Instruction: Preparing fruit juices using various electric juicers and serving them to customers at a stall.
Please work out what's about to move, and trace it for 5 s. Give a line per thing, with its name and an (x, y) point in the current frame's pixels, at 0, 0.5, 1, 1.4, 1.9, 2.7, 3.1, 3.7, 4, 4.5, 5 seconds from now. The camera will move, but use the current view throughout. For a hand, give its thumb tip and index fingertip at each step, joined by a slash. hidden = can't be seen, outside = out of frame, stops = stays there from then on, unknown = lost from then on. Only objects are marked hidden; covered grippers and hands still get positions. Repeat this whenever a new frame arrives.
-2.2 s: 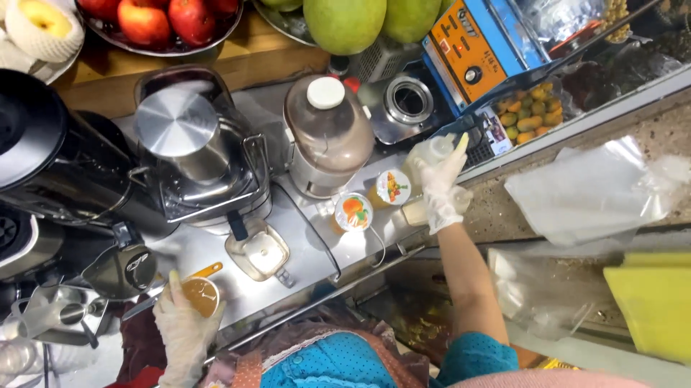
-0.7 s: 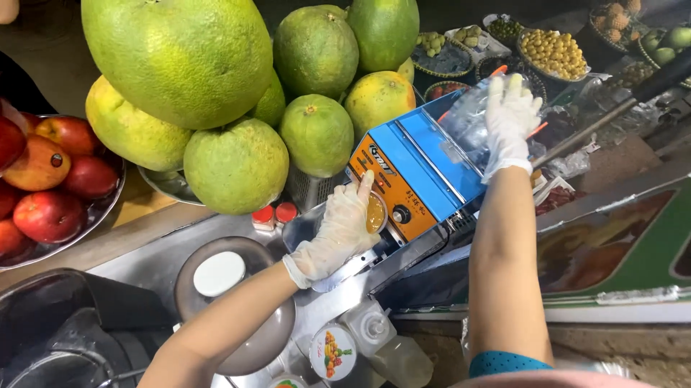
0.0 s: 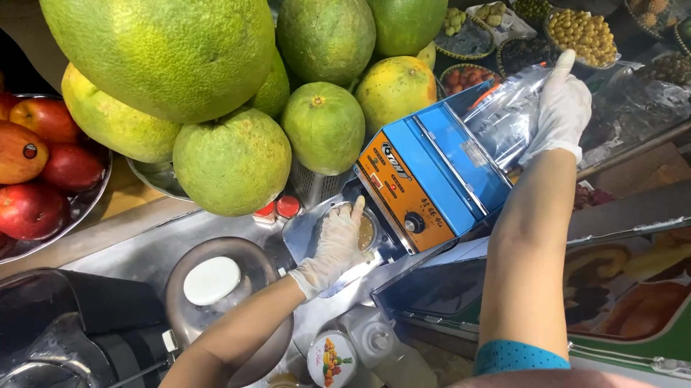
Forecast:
juice cup with peach-print seal: (360, 230) (349, 217) (357, 212) (377, 205) hidden hidden hidden hidden hidden hidden (365, 209)
metal sliding tray of cup sealer: (335, 246) (338, 228) (344, 224) (367, 217) (374, 219) (374, 226) (374, 226) (374, 226) (374, 226) (374, 204) (369, 234)
long dark lever of cup sealer: (636, 123) (636, 123) (607, 134) (592, 139) (606, 147) hidden hidden (592, 150) stops
left hand: (372, 260)/(357, 196) (362, 268)/(310, 234) (346, 262)/(311, 252) (374, 253)/(351, 231) (393, 247)/(378, 221) (316, 327)/(314, 293) (330, 364)/(324, 318) (395, 344)/(381, 284) (384, 326)/(380, 297) (311, 287)/(294, 240) (368, 237)/(354, 182)
right hand: (572, 51)/(552, 84) (581, 21)/(652, 0) unknown

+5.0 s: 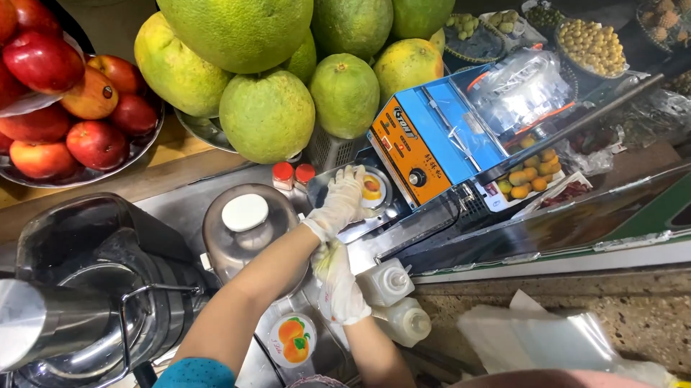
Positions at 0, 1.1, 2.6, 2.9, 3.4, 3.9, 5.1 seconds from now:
juice cup with peach-print seal: (369, 190) (278, 353) outside outside outside outside outside
left hand: (370, 216)/(361, 165) (229, 306)/(254, 235) outside outside outside outside outside
right hand: (331, 236)/(325, 233) (460, 358)/(488, 381) outside outside outside outside outside

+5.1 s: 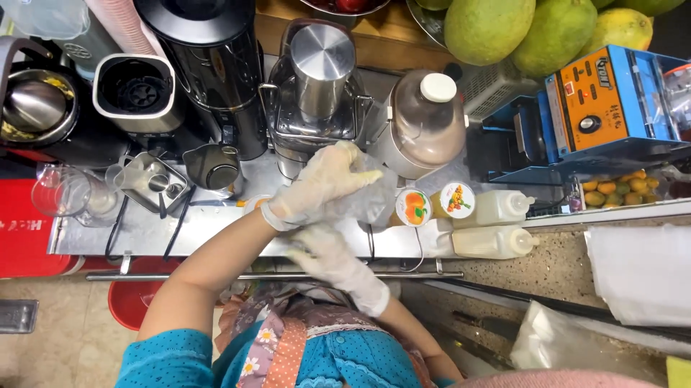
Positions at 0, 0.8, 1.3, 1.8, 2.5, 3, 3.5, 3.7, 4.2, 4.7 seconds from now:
juice cup with peach-print seal: (256, 206) (311, 231) (343, 246) (376, 201) (355, 190) (355, 191) (356, 190) (360, 187) (371, 184) (368, 182)
left hand: (369, 172)/(362, 161) (370, 174)/(380, 169) (358, 200)/(383, 176) (348, 204)/(363, 177) (350, 187)/(352, 179) (344, 178)/(348, 170) (342, 175)/(349, 171) (344, 175)/(351, 170) (363, 191)/(375, 166) (381, 212)/(396, 184)
right hand: (295, 249)/(294, 233) (257, 229)/(249, 206) (346, 267)/(362, 205) (370, 205)/(402, 182) (370, 205)/(384, 197) (387, 197)/(384, 193) (388, 192)/(384, 190) (387, 182)/(385, 177) (588, 234)/(605, 248) (634, 253)/(655, 272)

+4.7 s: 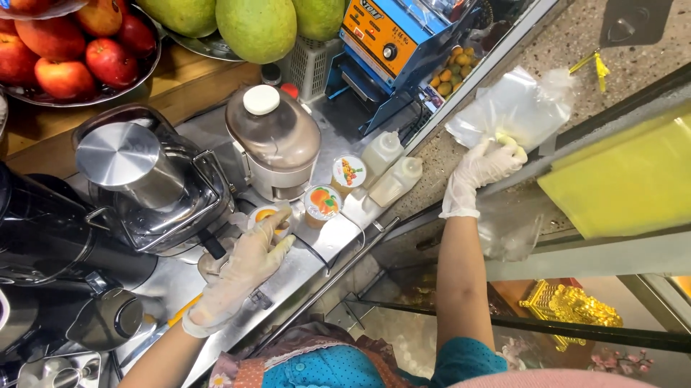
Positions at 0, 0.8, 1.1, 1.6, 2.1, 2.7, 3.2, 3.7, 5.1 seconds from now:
juice cup with orange-print seal: (321, 204) (321, 204) (321, 204) (321, 204) (321, 204) (321, 204) (321, 204) (318, 199) (337, 232)
clear plastic cup bag: (499, 121) (501, 133) (361, 215) (352, 230) (341, 236) (341, 254) (337, 255) (312, 259) (325, 242)
left hand: (289, 241)/(285, 209) (326, 243)/(335, 210) (330, 250)/(349, 202) (331, 252)/(334, 252) (342, 264)/(326, 264) (325, 251)/(335, 236) (322, 263)/(322, 247) (303, 276)/(301, 270) (314, 242)/(315, 226)
right hand: (484, 132)/(504, 136) (468, 183)/(476, 187) (373, 243)/(376, 248) (390, 227)/(388, 220) (356, 241)/(351, 244) (351, 236)/(351, 243) (344, 236)/(347, 243) (305, 220)/(328, 193) (323, 236)/(347, 214)

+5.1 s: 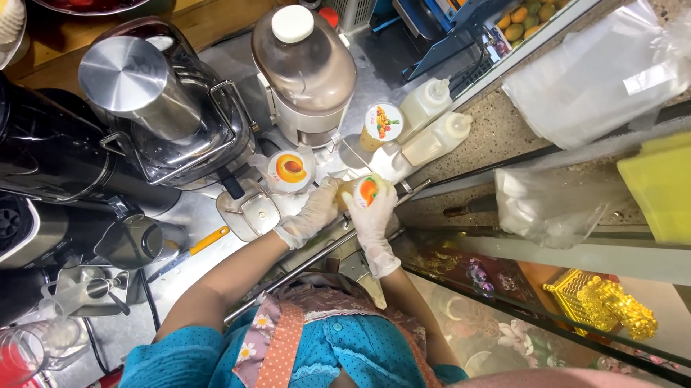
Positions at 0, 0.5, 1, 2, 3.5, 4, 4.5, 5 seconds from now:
juice cup with orange-print seal: (363, 193) (346, 183) (354, 182) (345, 157) stops
clear plastic cup bag: (348, 200) (348, 188) (356, 185) (342, 160) stops
clear plastic cup bag: hidden hidden hidden (614, 82) (367, 175) (366, 205) (363, 209) (358, 220)
left hand: (337, 199)/(340, 182) (342, 200)/(335, 178) (337, 186)/(337, 169) (344, 164)/(342, 124) (350, 206)/(354, 207) (360, 213)/(354, 226) (349, 221)/(350, 210) (328, 218)/(336, 199)
right hand: (347, 195)/(376, 175) (368, 183)/(381, 172) (377, 175)/(376, 175) (569, 102)/(573, 105) (375, 209)/(379, 200) (397, 200)/(390, 202) (380, 203)/(379, 208) (385, 205)/(386, 206)

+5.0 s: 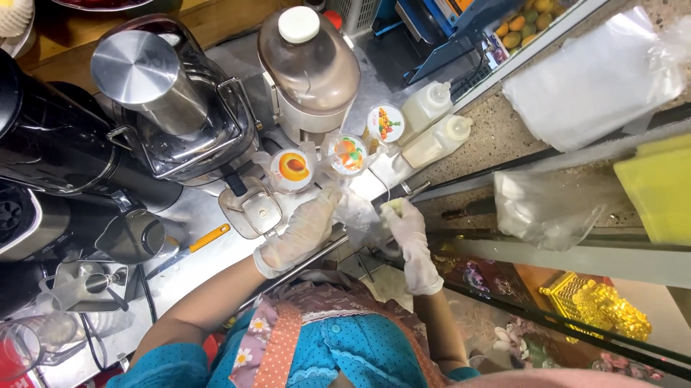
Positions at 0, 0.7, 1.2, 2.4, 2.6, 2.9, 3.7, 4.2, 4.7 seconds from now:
juice cup with mixed-fruit-print seal: (383, 125) (380, 131) (420, 199) (322, 203) (317, 201) (332, 199) stops
clear plastic cup bag: (360, 216) (326, 214) (342, 212) (319, 207) (313, 208) (335, 202) stops
left hand: (330, 212)/(338, 194) (317, 237)/(305, 200) (309, 220)/(322, 199) (286, 229)/(281, 202) (234, 239)/(224, 216) (39, 259)/outside outside outside outside
right hand: (386, 203)/(387, 203) (377, 144)/(366, 113) (424, 208)/(454, 197) (296, 226)/(306, 182) (291, 223)/(295, 194) (247, 230)/(225, 220) outside outside outside

